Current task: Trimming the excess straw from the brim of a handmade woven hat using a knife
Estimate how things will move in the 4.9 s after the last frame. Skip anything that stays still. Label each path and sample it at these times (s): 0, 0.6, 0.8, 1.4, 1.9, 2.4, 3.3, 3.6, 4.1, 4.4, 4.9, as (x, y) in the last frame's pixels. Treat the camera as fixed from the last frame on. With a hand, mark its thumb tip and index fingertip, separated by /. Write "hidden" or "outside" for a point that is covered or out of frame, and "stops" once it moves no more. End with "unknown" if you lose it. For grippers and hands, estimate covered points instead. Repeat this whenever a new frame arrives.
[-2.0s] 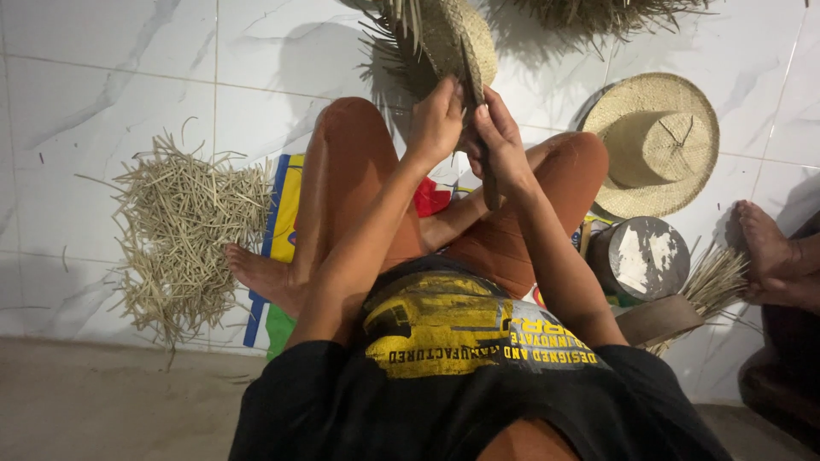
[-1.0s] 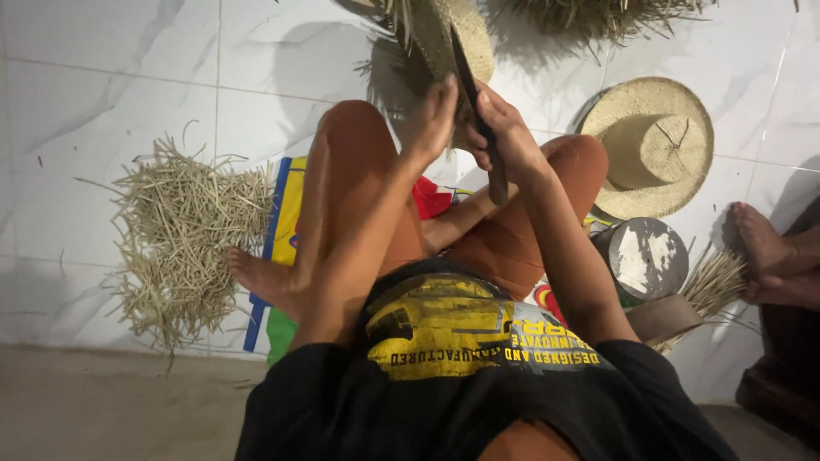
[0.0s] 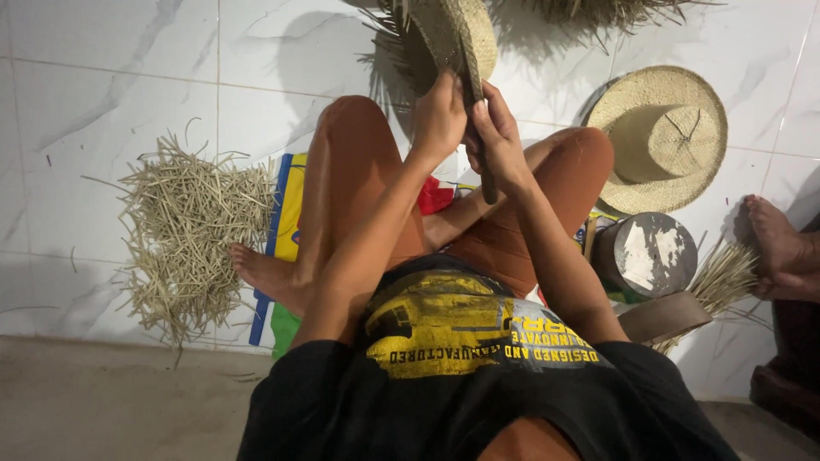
woven straw hat with untrimmed strands: (448, 46) (459, 59) (451, 56) (450, 47) (447, 46) (441, 54) (445, 49) (447, 47) (444, 44) (444, 51) (449, 55)
dark-bladed knife: (478, 118) (489, 125) (477, 114) (480, 114) (476, 113) (487, 122) (485, 103) (482, 114) (476, 110) (494, 121) (480, 111)
left hand: (457, 87)/(459, 82) (184, 171)/(162, 167) (313, 129)/(314, 114) (453, 88)/(460, 90) (457, 89)/(457, 84) (378, 70)/(358, 53) (460, 97)/(465, 99) (457, 84)/(461, 83) (456, 81)/(457, 90) (298, 66)/(292, 43) (387, 96)/(398, 96)
right hand: (479, 107)/(470, 81) (492, 102)/(475, 81) (482, 96)/(462, 73) (487, 96)/(466, 77) (476, 100)/(465, 76) (484, 107)/(474, 84) (489, 82)/(464, 67) (484, 100)/(467, 80) (476, 99)/(466, 77) (495, 102)/(482, 80) (483, 88)/(458, 73)

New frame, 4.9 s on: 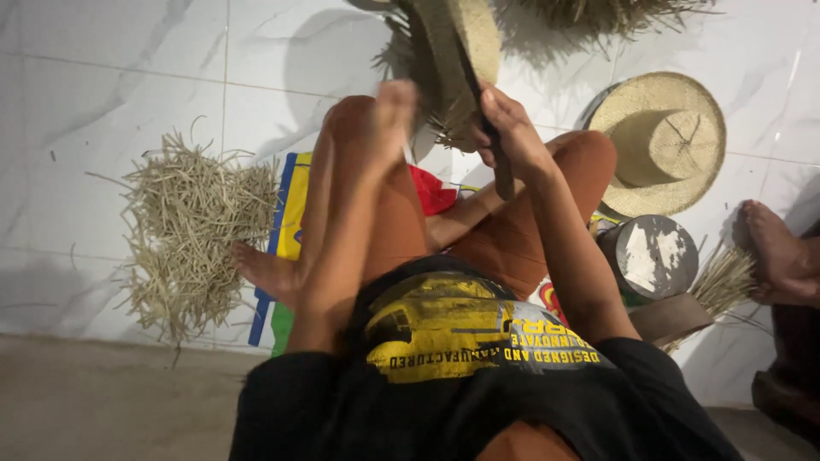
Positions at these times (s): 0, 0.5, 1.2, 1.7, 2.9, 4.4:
woven straw hat with untrimmed strands: (455, 59) (450, 52) (447, 48) (465, 59) (445, 48) (438, 50)
left hand: (392, 99)/(403, 99) (461, 100)/(462, 90) (441, 81)/(448, 88) (286, 124)/(283, 121) (461, 90)/(465, 90) (455, 91)/(458, 82)
right hand: (489, 92)/(464, 77) (494, 102)/(476, 80) (484, 108)/(475, 85) (497, 95)/(476, 76) (483, 98)/(469, 78) (489, 98)/(470, 77)

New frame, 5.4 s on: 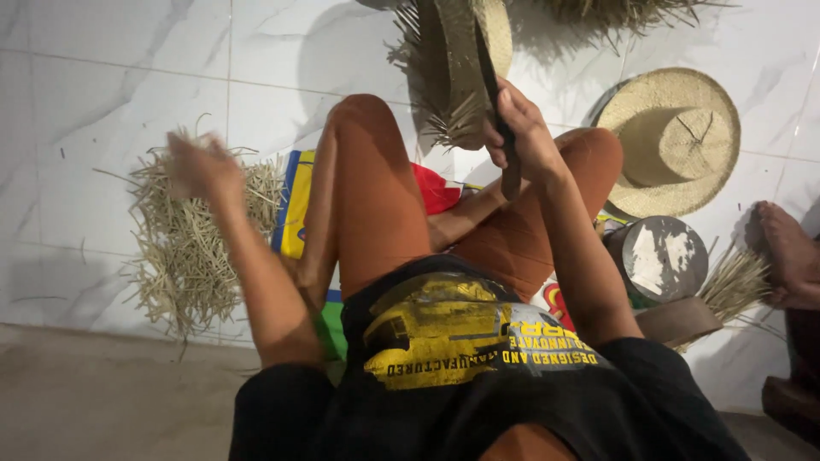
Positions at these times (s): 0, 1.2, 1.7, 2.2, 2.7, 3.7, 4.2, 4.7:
woven straw hat with untrimmed strands: (464, 56) (441, 42) (431, 52) (446, 56) (438, 47) (430, 54) (462, 55) (457, 49)
dark-bladed knife: (498, 110) (476, 106) (488, 122) (481, 107) (487, 100) (492, 115) (503, 97) (500, 102)
left hand: (221, 141)/(190, 129) (452, 89)/(458, 77) (390, 73)/(387, 46) (328, 112)/(322, 100) (457, 91)/(462, 83) (385, 69)/(374, 46) (370, 96)/(377, 92) (472, 82)/(473, 84)
right hand: (503, 90)/(475, 69) (478, 94)/(465, 73) (483, 104)/(473, 81) (483, 90)/(460, 70) (490, 84)/(466, 62) (490, 96)/(479, 74) (509, 76)/(481, 58) (506, 85)/(483, 62)

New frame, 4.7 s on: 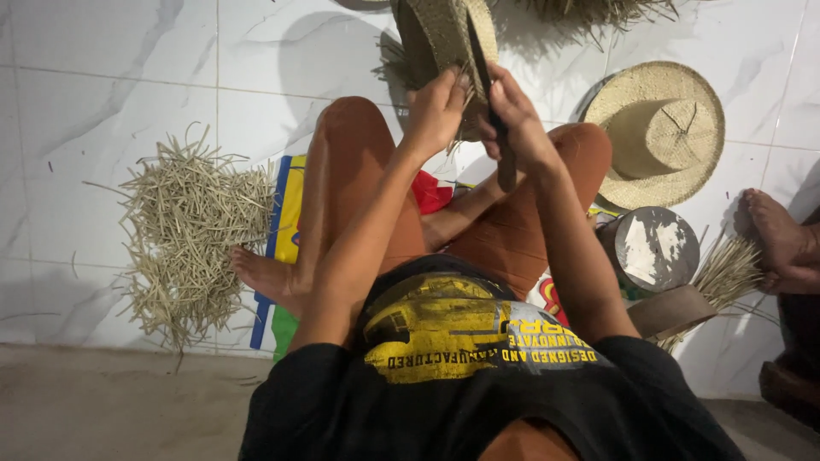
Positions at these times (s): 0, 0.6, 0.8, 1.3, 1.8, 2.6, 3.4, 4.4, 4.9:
dark-bladed knife: (491, 100) (484, 104) (496, 115) (497, 97) (502, 96) (504, 114) (490, 90) (495, 104) (498, 93)
left hand: (463, 82)/(464, 84) (458, 80)/(466, 75) (432, 65)/(436, 56) (312, 116)/(308, 106) (473, 82)/(473, 75) (441, 61)/(444, 64) (462, 88)/(461, 93) (442, 69)/(448, 60) (235, 147)/(202, 146)
right hand: (495, 84)/(473, 61) (487, 89)/(472, 65) (495, 94)/(485, 69) (499, 82)/(480, 60) (506, 78)/(485, 56) (501, 91)/(492, 69) (493, 69)/(467, 53) (492, 91)/(484, 67) (502, 78)/(480, 63)

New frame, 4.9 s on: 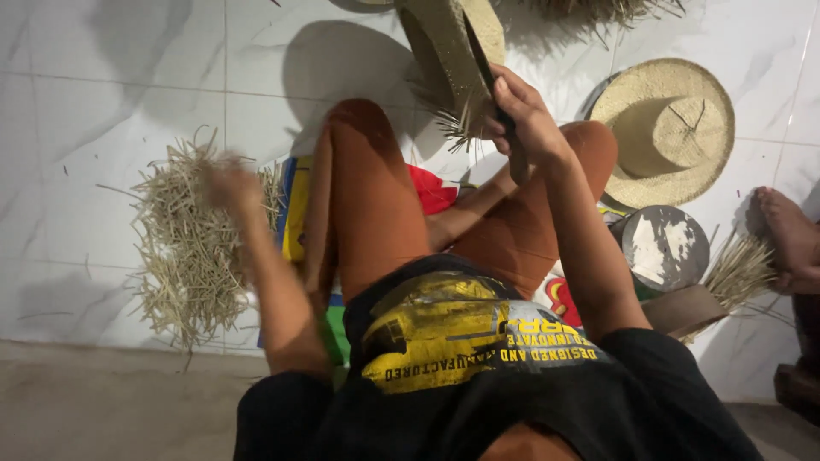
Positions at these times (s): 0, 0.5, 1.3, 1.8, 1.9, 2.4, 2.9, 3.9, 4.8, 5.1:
woven straw hat with untrimmed strands: (452, 54) (442, 48) (449, 44) (463, 73) (453, 77) (447, 87) (448, 77) (432, 70) (452, 58) (449, 52)
dark-bladed knife: (495, 96) (492, 90) (487, 102) (497, 132) (488, 139) (477, 146) (486, 125) (487, 145) (489, 116) (489, 133)
left hand: (237, 152)/(204, 152) (464, 89)/(468, 92) (464, 81)/(472, 79) (265, 123)/(235, 109) (286, 130)/(261, 120) (452, 134)/(452, 146) (465, 128)/(466, 115) (437, 99)/(445, 102) (473, 113)/(472, 130) (470, 109)/(473, 109)
right hand: (498, 81)/(476, 66) (491, 68)/(463, 56) (488, 92)/(478, 68) (502, 125)/(486, 106) (495, 133)/(478, 113) (486, 136)/(462, 117) (490, 120)/(466, 100) (489, 132)/(477, 111) (498, 99)/(475, 82) (495, 122)/(478, 98)

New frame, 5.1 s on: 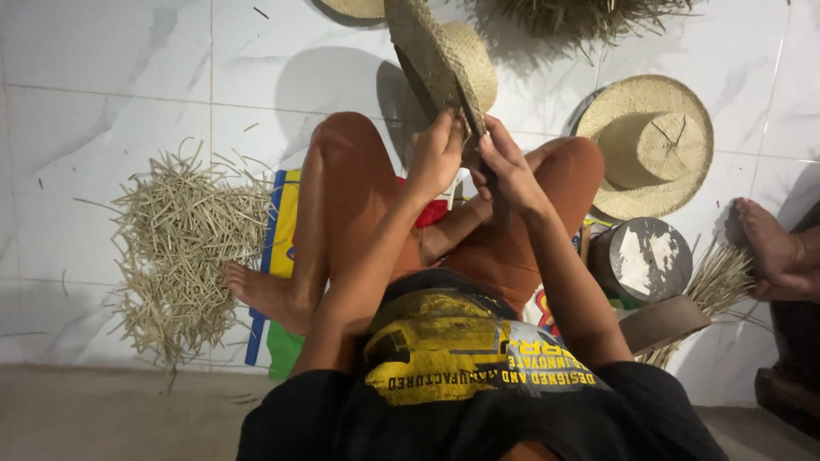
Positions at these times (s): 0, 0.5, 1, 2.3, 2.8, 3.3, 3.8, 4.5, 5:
woven straw hat with untrimmed strands: (443, 67) (442, 63) (452, 78) (438, 81) (426, 86) (434, 92) (441, 84) stops
dark-bladed knife: (483, 147) (479, 140) (486, 140) (477, 151) (485, 160) (482, 142) (489, 127) (479, 147) (476, 150)
left hand: (464, 123)/(467, 123) (446, 117)/(452, 113) (291, 155)/(273, 147) (457, 134)/(457, 140) (426, 116)/(430, 113) (302, 158)/(273, 149) (453, 122)/(469, 139) (460, 126)/(464, 130) (461, 129)/(465, 132)
right hand: (489, 136)/(472, 112) (486, 132)/(475, 107) (498, 132)/(476, 110) (483, 140)/(465, 119) (482, 147)/(475, 123) (495, 130)/(470, 114) (502, 117)/(477, 105) (490, 142)/(474, 117) (483, 144)/(473, 119)

